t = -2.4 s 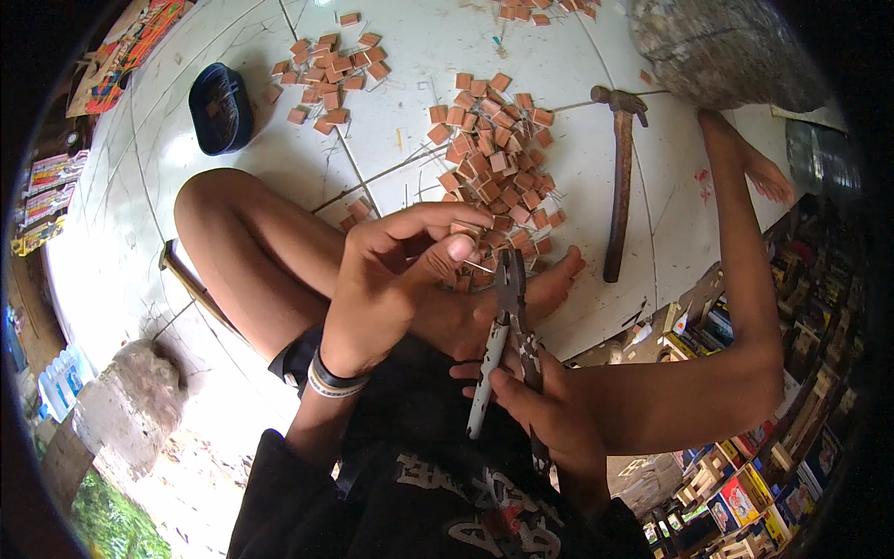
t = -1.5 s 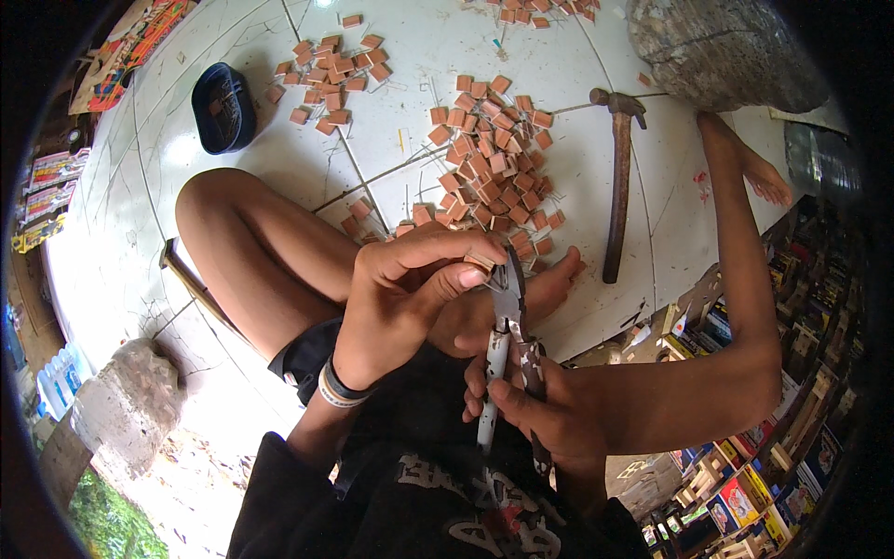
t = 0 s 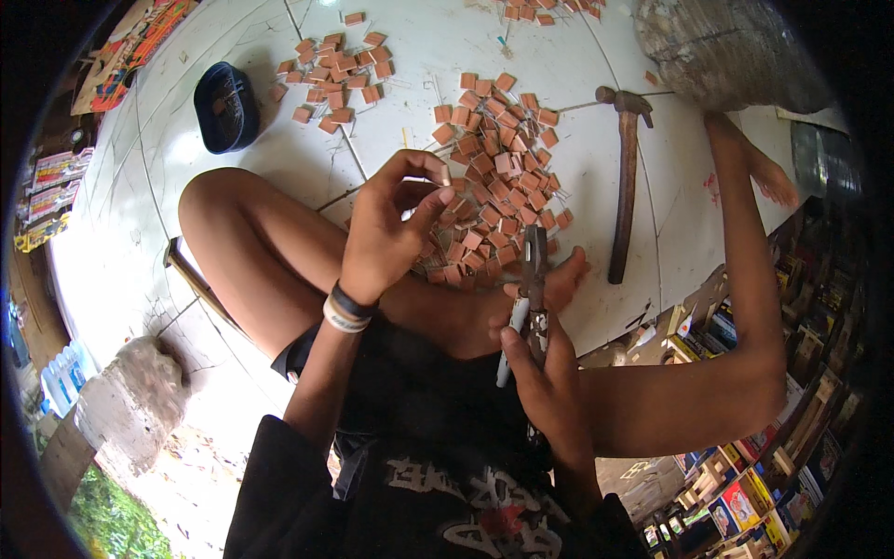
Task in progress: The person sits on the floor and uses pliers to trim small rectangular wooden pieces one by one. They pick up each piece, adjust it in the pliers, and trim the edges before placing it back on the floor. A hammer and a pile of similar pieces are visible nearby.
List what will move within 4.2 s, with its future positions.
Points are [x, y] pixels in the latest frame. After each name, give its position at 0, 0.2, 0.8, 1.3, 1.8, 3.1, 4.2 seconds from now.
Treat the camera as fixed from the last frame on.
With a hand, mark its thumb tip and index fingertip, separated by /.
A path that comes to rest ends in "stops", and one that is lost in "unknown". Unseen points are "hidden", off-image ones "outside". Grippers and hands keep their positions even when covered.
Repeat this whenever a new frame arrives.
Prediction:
pliers with worn white handle: [531, 300] [517, 301] [521, 293] [522, 293] [515, 289] [524, 288] [510, 320]
small rectangular wooden piece: [446, 177] [462, 207] [484, 230] [484, 231] [480, 229] [451, 215] [464, 215]
left hand: [450, 192]/[446, 174] [463, 215]/[462, 198] [482, 241]/[477, 230] [491, 247]/[486, 215] [483, 245]/[483, 211] [456, 229]/[458, 215] [482, 228]/[491, 214]
right hand: [508, 327]/[509, 295] [498, 325]/[499, 302] [496, 327]/[505, 298] [497, 329]/[505, 302] [488, 329]/[499, 300] [501, 321]/[517, 283] [499, 365]/[469, 327]

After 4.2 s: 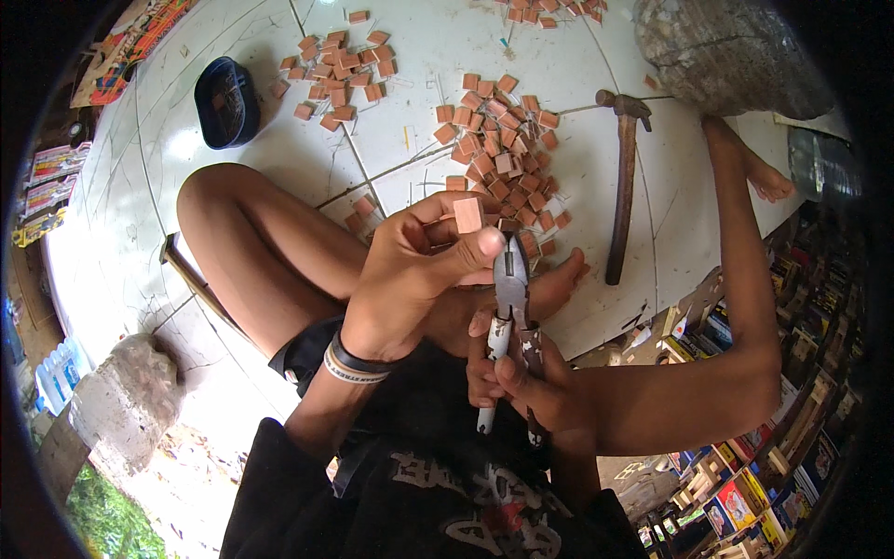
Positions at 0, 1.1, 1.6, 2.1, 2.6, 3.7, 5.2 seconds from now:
pliers with worn white handle: [511, 319] [520, 309] [518, 309] [562, 289] [531, 296] [513, 300] [518, 295]
small rectangular wooden piece: [468, 214] [490, 234] [495, 249] hidden hidden hidden hidden
small rectangular wooden piece: hidden hidden hidden hidden [478, 204] [497, 243] [464, 214]
left hand: [486, 227]/[493, 214] [485, 248]/[492, 230] [486, 256]/[495, 233] [460, 211]/[459, 194] [477, 215]/[468, 200] [482, 245]/[494, 223] [474, 224]/[470, 214]
right hand: [501, 363]/[471, 326] [496, 356]/[477, 312] [485, 333]/[485, 334] [538, 308]/[538, 278] [509, 326]/[511, 295] [494, 331]/[508, 304] [498, 332]/[513, 300]

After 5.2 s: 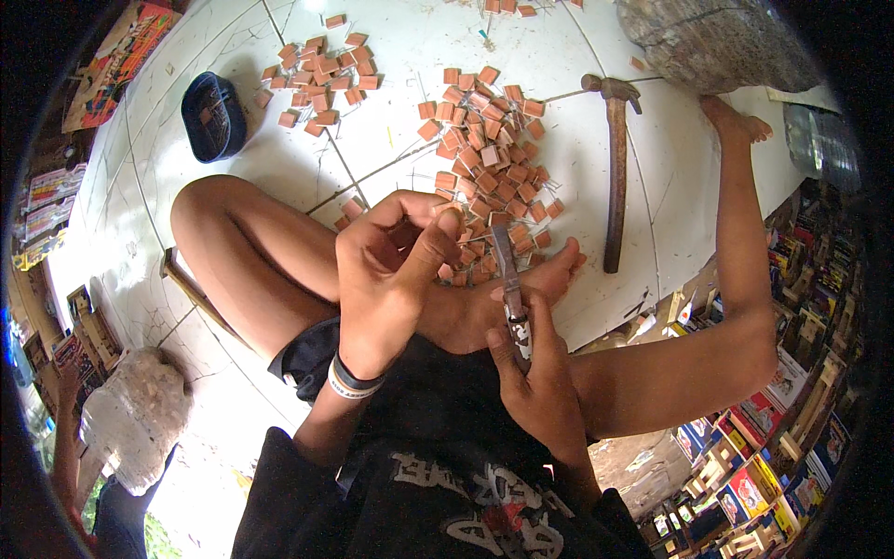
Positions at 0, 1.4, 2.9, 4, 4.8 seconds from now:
pliers with worn white handle: [510, 289] [516, 314] [537, 296] [503, 297] [499, 310]
small rectangular wooden piece: [446, 210] [488, 237] [397, 166] hidden hidden
left hand: [455, 219]/[453, 210] [485, 254]/[486, 236] [404, 201]/[391, 177] [455, 246]/[446, 227] [471, 249]/[463, 228]
right hand: [491, 327]/[506, 294] [493, 360]/[483, 308] [509, 316]/[509, 313] [484, 332]/[492, 300] [475, 350]/[469, 330]

